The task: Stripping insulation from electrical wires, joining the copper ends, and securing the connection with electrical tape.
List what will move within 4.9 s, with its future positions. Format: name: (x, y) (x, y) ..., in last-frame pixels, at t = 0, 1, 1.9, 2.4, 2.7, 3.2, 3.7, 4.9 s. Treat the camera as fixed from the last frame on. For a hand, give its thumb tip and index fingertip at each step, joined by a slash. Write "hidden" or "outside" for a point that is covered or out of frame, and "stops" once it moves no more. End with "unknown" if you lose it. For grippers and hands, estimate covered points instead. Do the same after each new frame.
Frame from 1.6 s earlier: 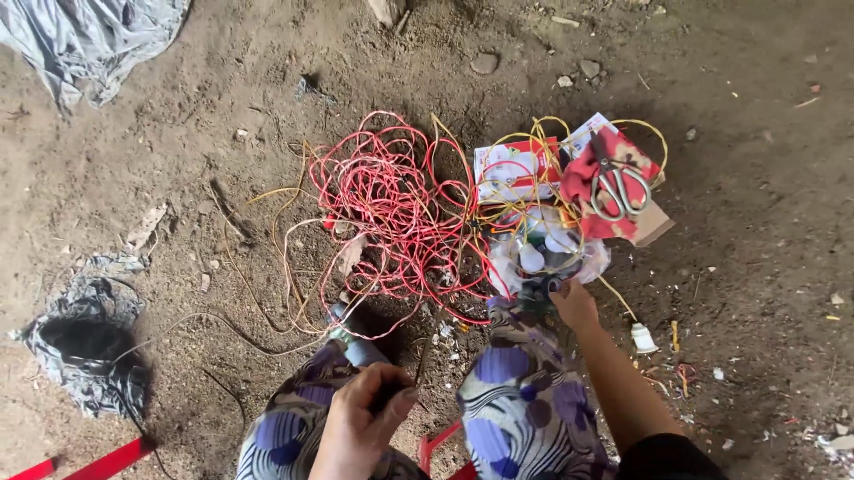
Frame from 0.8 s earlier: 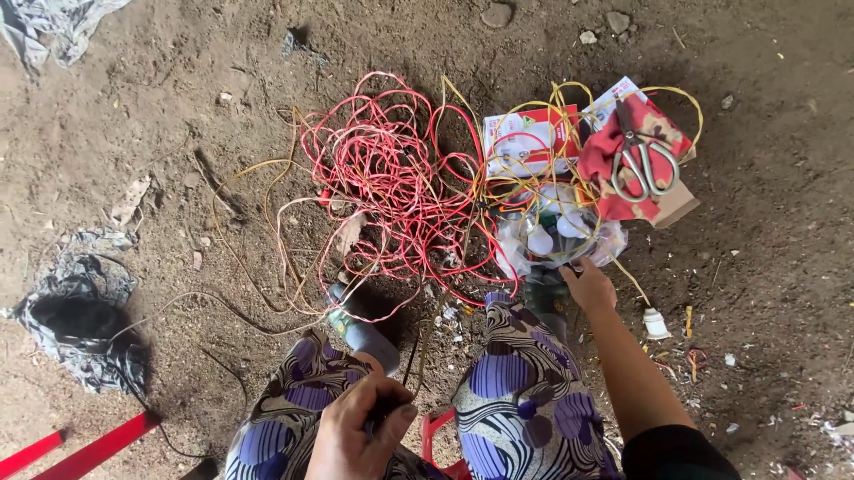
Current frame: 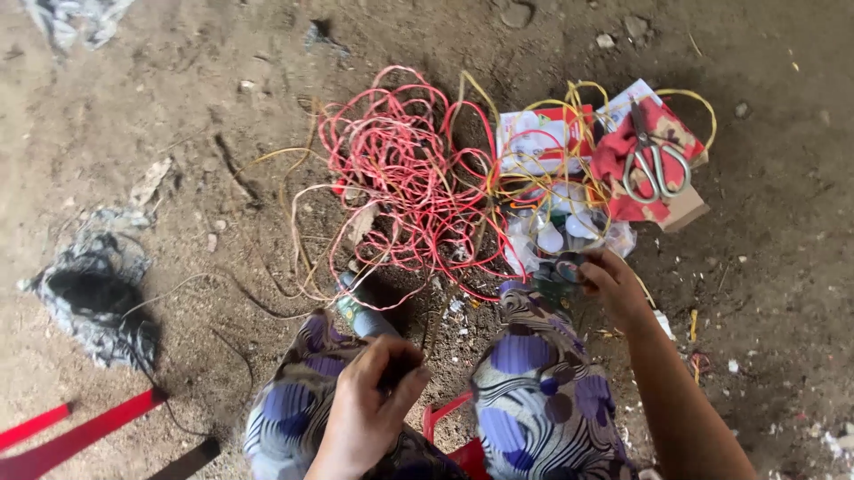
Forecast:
black electrical tape roll: (570, 269) (356, 474) outside (335, 465) (355, 446) outside hidden outside
yellow electrical wire: (536, 189) (320, 428) (328, 404) (348, 391) (376, 372) (378, 421) (366, 427) (348, 419)
left hand: (426, 372)/(419, 363) outside (296, 469)/(277, 477) (290, 473)/outside (300, 468)/outside outside (313, 467)/(295, 472) outside/(328, 478)
right hand: (584, 269)/(577, 264) (366, 476)/(363, 445) outside/(327, 472) outside/(344, 459) (353, 468)/(370, 450) outside outside outside

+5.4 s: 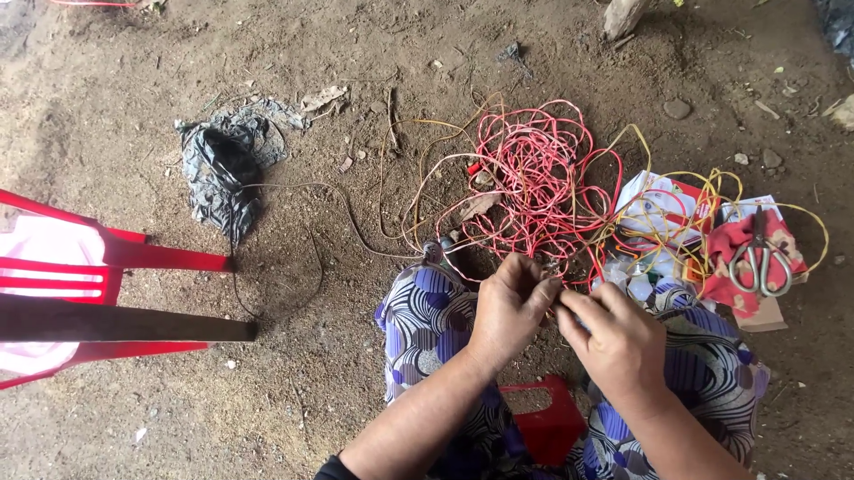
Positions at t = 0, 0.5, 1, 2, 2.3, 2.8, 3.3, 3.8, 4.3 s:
black electrical tape roll: (586, 312) (575, 321) (554, 336) (585, 316) (582, 315) (575, 314) (578, 273) (594, 285) (599, 271)
yellow electrical wire: (632, 235) (645, 237) (669, 236) stops
left hand: (558, 281)/(538, 286) (552, 284)/(545, 273) (567, 289)/(561, 283) (561, 309)/(565, 300) (562, 307)/(554, 301) (564, 318)/(563, 301) (571, 298)/(562, 297) (576, 305)/(576, 295) (578, 306)/(568, 296)
right hand: (561, 302)/(564, 294) (559, 323)/(581, 285) (570, 314)/(558, 287) (573, 313)/(583, 303) (576, 314)/(583, 296) (593, 303)/(588, 303) (590, 309)/(586, 293) (622, 276)/(596, 293) (591, 292)/(582, 286)

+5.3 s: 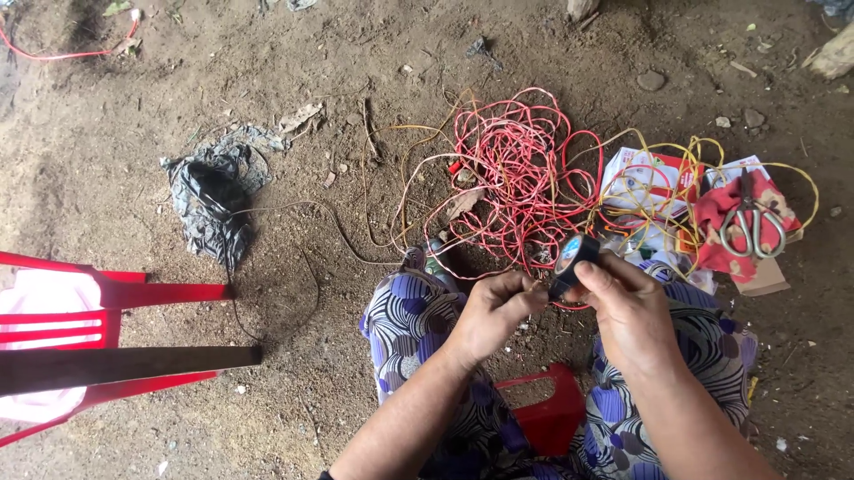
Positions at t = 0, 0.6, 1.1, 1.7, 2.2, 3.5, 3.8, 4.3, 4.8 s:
black electrical tape roll: (575, 264) (578, 271) (572, 277) (528, 328) (554, 346) (558, 262) (553, 255) (570, 265) (579, 268)
left hand: (549, 300)/(543, 305) (551, 294)/(538, 304) (546, 294)/(549, 301) (541, 294)/(528, 297) (554, 325)/(555, 310) (553, 298)/(536, 292) (545, 293)/(525, 291) (560, 303)/(549, 299) (561, 302)/(547, 307)
right hand: (582, 267)/(570, 267) (563, 297)/(559, 284) (551, 307)/(557, 286) (547, 362)/(533, 356) (569, 317)/(558, 283) (568, 310)/(565, 282) (591, 305)/(601, 300) (572, 297)/(572, 275) (578, 294)/(583, 290)

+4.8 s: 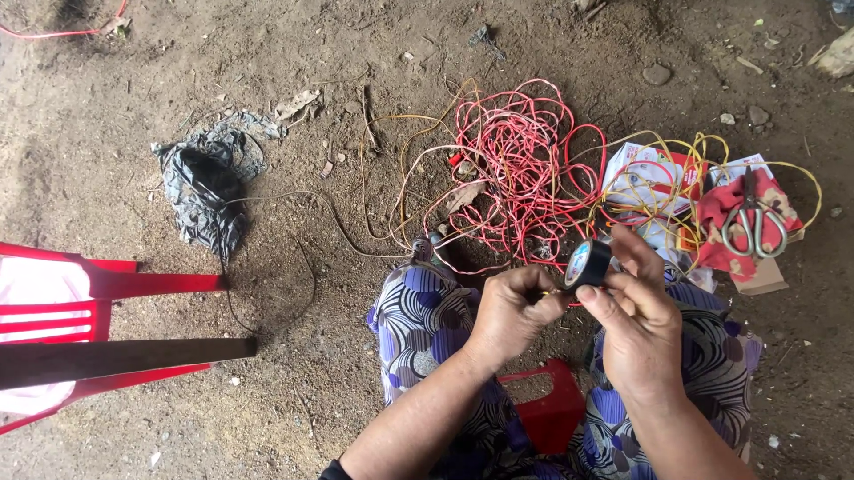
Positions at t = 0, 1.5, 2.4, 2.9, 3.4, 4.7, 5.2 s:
black electrical tape roll: (587, 265) (628, 204) (627, 183) (617, 191) (593, 218) (591, 218) (603, 217)
metal scissors: (753, 217) (769, 201) (790, 228) (735, 315) (713, 335) (699, 320) (708, 318)
yellow electrical wire: (624, 209) (730, 131) (693, 126) (683, 163) (646, 192) (648, 186) (661, 177)
left hand: (566, 299)/(553, 305) (610, 230)/(607, 208) (610, 219)/(615, 198) (601, 241)/(614, 220) (571, 274)/(582, 251) (576, 280)/(582, 252) (588, 277)/(593, 249)
right hand: (586, 292)/(591, 288) (760, 224)/(776, 227) (765, 237)/(767, 227) (765, 355)/(723, 292) (724, 365)/(687, 306) (707, 337)/(669, 294) (717, 364)/(667, 290)

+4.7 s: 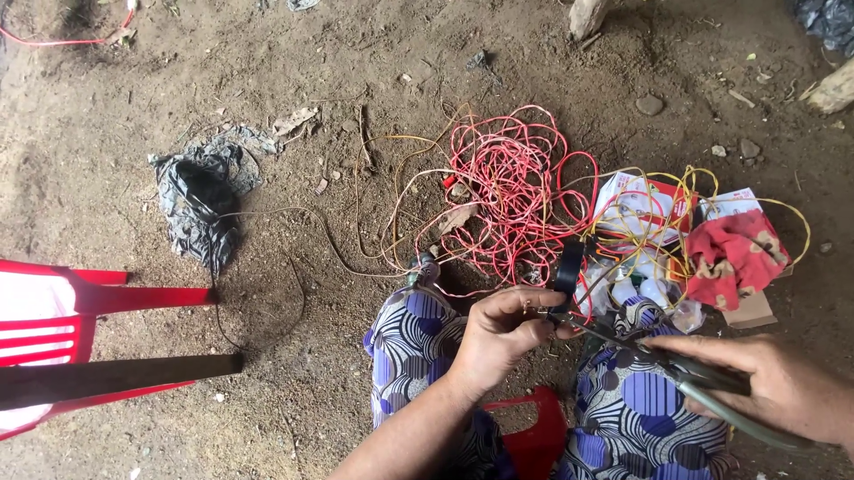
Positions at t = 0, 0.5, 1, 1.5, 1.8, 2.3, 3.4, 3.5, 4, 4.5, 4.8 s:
black electrical tape roll: (568, 268) (580, 268) (592, 269) (597, 252) (595, 225) (580, 203) (508, 307) (501, 317) (476, 286) (452, 255) (445, 257)
metal scissors: (678, 373) (685, 375) (682, 374) (793, 329) (765, 299) (734, 264) (717, 289) stops
yellow electrical wire: (624, 240) (637, 231) (644, 227) (692, 201) (686, 179) (663, 161) (590, 286) (587, 286) (580, 271) (570, 277) (575, 262)
left hand: (552, 330)/(558, 302) (563, 329)/(569, 300) (571, 331)/(580, 303) (585, 311)/(590, 284) (597, 279)/(600, 255) (585, 253)/(579, 226) (505, 338)/(504, 352) (499, 346)/(496, 355) (510, 358)/(504, 361) (462, 303)/(466, 280) (483, 320)/(460, 283)
right hand: (686, 393)/(649, 343) (694, 424)/(647, 340) (684, 402)/(649, 340) (801, 338)/(754, 317) (762, 291)/(770, 290) (730, 255)/(748, 245) (518, 328)/(503, 323) (516, 328)/(502, 326) (515, 347)/(500, 331) (553, 308)/(550, 297) (557, 278)/(560, 265)

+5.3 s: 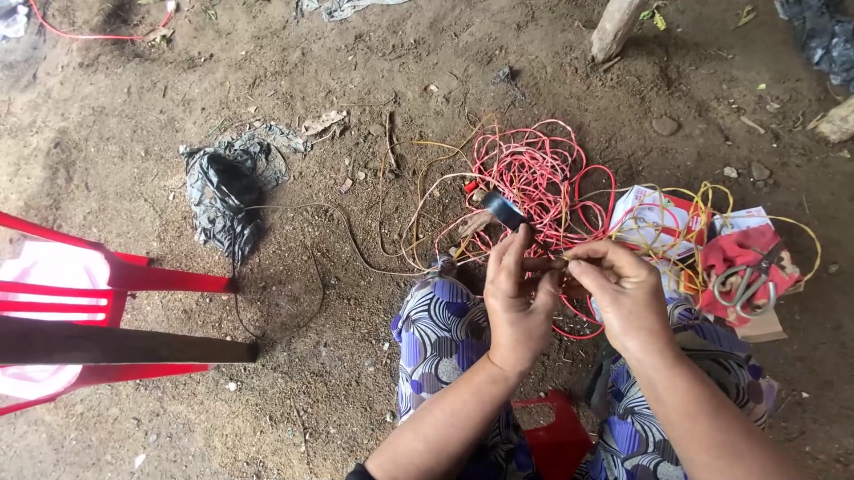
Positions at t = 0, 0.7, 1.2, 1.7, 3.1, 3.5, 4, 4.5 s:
black electrical tape roll: (504, 211) (496, 223) (510, 219) (531, 227) (537, 232) (536, 227) (544, 233) (525, 238)
yellow electrical wire: (638, 240) (640, 243) (649, 239) (648, 238) (653, 240) (662, 243) (652, 246) (638, 266)
left hand: (549, 272)/(516, 226) (540, 253)/(500, 221) (556, 266)/(518, 222) (574, 281)/(536, 228) (565, 277)/(539, 235) (568, 279)/(545, 235) (575, 282)/(552, 238) (551, 278)/(535, 242)
right hand: (569, 262)/(565, 252) (564, 282)/(557, 255) (571, 267)/(566, 261) (579, 265)/(577, 259) (578, 279)/(575, 273) (582, 276)/(575, 285) (585, 278)/(583, 287) (564, 296)/(562, 257)

